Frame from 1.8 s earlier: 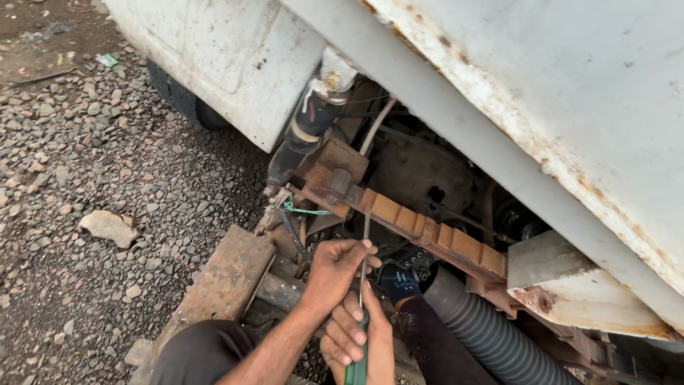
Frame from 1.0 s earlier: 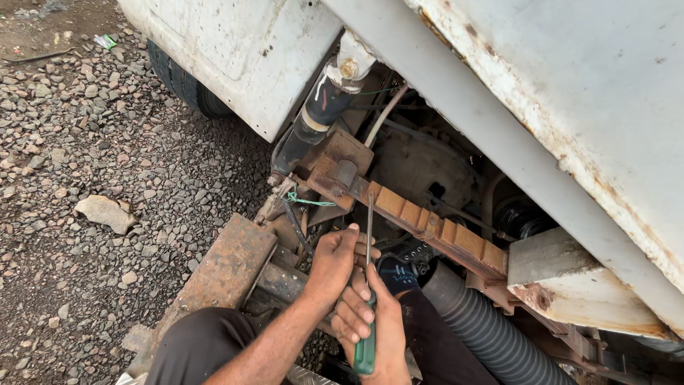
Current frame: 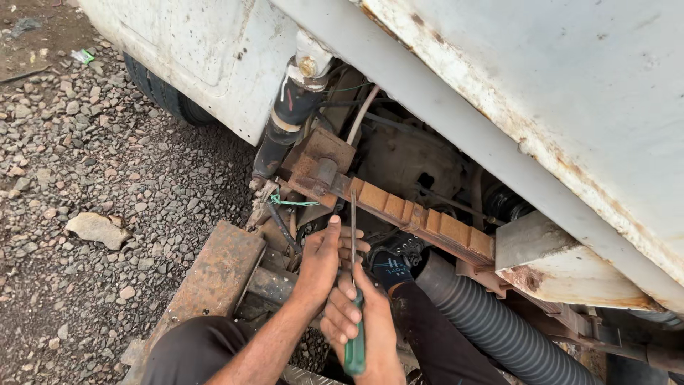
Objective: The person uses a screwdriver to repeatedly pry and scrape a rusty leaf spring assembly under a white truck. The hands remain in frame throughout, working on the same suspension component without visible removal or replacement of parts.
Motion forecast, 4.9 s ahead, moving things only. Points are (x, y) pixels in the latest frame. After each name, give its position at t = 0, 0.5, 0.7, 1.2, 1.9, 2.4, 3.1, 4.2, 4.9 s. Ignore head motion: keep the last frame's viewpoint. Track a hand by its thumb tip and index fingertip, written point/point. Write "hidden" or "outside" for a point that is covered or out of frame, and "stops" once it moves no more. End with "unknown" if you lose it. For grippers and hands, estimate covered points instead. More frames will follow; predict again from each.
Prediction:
green-handled screwdriver: (354, 282) (346, 273) (342, 285) (345, 282) (342, 285) (346, 276) (352, 263) (353, 268) (348, 274)
left hand: (334, 218)/(359, 237) (321, 217)/(351, 238) (340, 226)/(354, 238) (342, 230)/(355, 237) (346, 235)/(358, 238) (345, 237)/(357, 242) (348, 234)/(362, 246) (354, 224)/(358, 241) (353, 226)/(351, 252)
right hand: (362, 258)/(354, 286) (355, 261)/(345, 289) (351, 270)/(340, 301) (354, 269)/(343, 297) (355, 288)/(331, 298) (357, 281)/(336, 289) (362, 272)/(344, 279) stops

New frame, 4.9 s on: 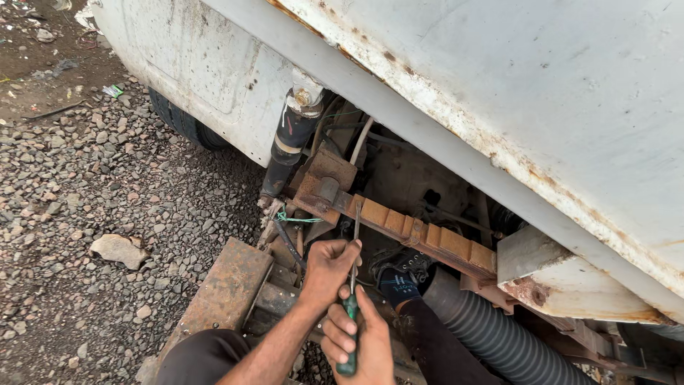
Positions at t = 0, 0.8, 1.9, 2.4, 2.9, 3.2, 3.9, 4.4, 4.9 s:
green-handled screwdriver: (353, 289) (349, 288) (353, 286) (348, 274) (353, 297) (350, 287) (360, 325) (379, 304) (368, 303)
left hand: (356, 242)/(356, 267) (358, 243)/(346, 272) (355, 238)/(353, 269) (355, 231)/(353, 260) (353, 245)/(354, 277) (350, 241)/(350, 271) (340, 255)/(350, 269) (329, 249)/(344, 268) (335, 253)/(347, 267)
right hand: (364, 288)/(345, 294) (354, 289)/(340, 295) (362, 289)/(350, 300) (353, 275)/(341, 285) (361, 296)/(350, 313) (358, 291)/(346, 306) (366, 356)/(361, 339) (378, 326)/(375, 317) (360, 329)/(352, 324)

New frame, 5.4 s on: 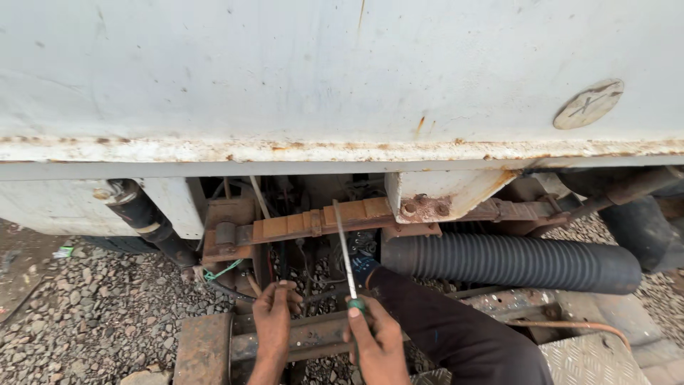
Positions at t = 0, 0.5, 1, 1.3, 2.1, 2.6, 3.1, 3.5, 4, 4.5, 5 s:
green-handled screwdriver: (352, 284) (387, 295) (362, 307) (381, 294) (346, 302) (347, 309) (344, 294) (340, 290) (337, 279) (333, 283) (323, 271)
left hand: (284, 277)/(298, 283) (287, 292)/(300, 297) (289, 296)/(299, 297) (289, 293)/(299, 295) (341, 300)/(337, 268) (347, 292)/(346, 278) (349, 276)/(343, 260) (350, 276)/(344, 262) (345, 273)/(339, 250) (344, 276)/(341, 262) (332, 269)/(333, 245)
right hand: (352, 309)/(346, 303) (376, 316)/(375, 312) (360, 327)/(357, 330) (374, 316)/(366, 315) (343, 339)/(348, 305) (333, 358)/(342, 325) (335, 326)/(332, 310) (334, 330)/(331, 315) (327, 312)/(328, 302) (320, 322)/(324, 306) (321, 329)/(318, 306)

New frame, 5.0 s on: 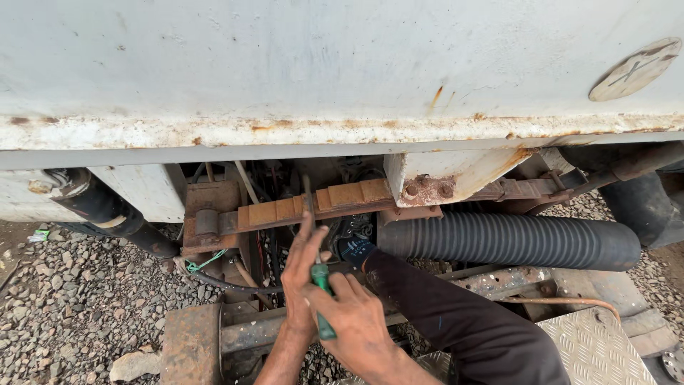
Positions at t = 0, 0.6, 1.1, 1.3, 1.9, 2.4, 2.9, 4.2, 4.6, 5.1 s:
green-handled screwdriver: (317, 259) (352, 290) (358, 293) (358, 294) (357, 280) (349, 266) (363, 288) (352, 266) (357, 272) (368, 289)
left hand: (327, 256)/(327, 231) (361, 268)/(358, 250) (368, 272)/(361, 264) (368, 275)/(363, 268) (361, 259)/(358, 244) (356, 257)/(356, 242) (368, 260)/(360, 250) (359, 253)/(354, 244) (362, 256)/(358, 245) (364, 262)/(360, 251)
right hand: (316, 320)/(313, 297) (340, 321)/(340, 310) (348, 327)/(357, 330) (353, 324)/(357, 329) (355, 301)/(348, 300) (346, 296)/(339, 289) (361, 301)/(351, 294) (358, 298)/(349, 287) (361, 299)/(351, 290) (367, 305)/(356, 299)

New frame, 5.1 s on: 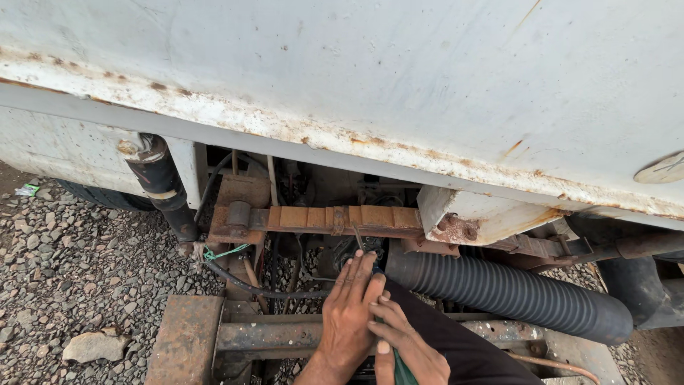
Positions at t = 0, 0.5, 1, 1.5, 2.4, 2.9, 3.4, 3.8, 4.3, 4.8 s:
green-handled screwdriver: (381, 312) (377, 313) (379, 324) (377, 319) (377, 321) (377, 316) (378, 317) (374, 306) (378, 292) (374, 289)
left hand: (378, 285)/(377, 273) (377, 290)/(374, 276) (379, 297)/(376, 282) (379, 291)/(375, 280) (380, 291)/(375, 280) (381, 292)/(375, 279) (380, 290)/(376, 277) (376, 282)/(372, 266) (375, 275)/(374, 258) (374, 277)/(376, 257)
right hand: (381, 327)/(370, 319) (380, 336)/(369, 327) (380, 338)/(371, 332) (375, 343)/(367, 340) (373, 345)/(364, 341) (380, 343)/(369, 336) (382, 343)/(371, 332) (377, 328)/(370, 316) (377, 318)/(370, 304) (375, 315)/(368, 302)

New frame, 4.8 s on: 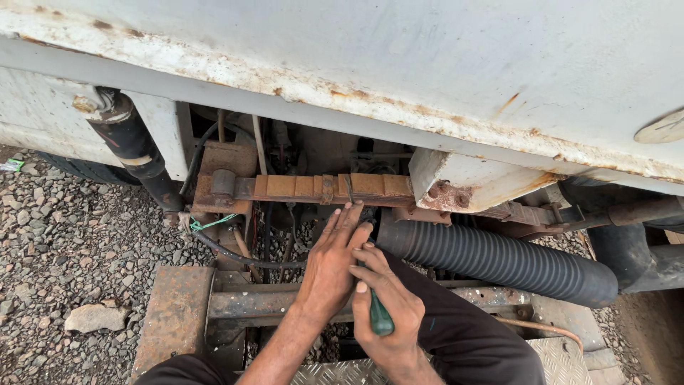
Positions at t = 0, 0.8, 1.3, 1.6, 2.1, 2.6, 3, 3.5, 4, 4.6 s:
green-handled screwdriver: (364, 257) (348, 254) (346, 259) (347, 268) (357, 285) (357, 276) (354, 278) (295, 266) (312, 270) (325, 298)
left hand: (364, 246)/(367, 226) (355, 249)/(359, 231) (355, 247)/(357, 240) (358, 248)/(356, 247) (363, 257)/(363, 247) (362, 256)/(362, 243) (357, 257)/(354, 242) (302, 275)/(305, 258) (330, 263)/(322, 266) (343, 293)/(336, 291)
right hand: (364, 282)/(358, 269) (336, 282)/(335, 265) (332, 291)/(331, 270) (335, 299)/(334, 278) (350, 310)/(347, 291) (354, 307)/(353, 289) (352, 305)/(350, 286) (359, 331)/(374, 271) outside (406, 289)/(405, 262)

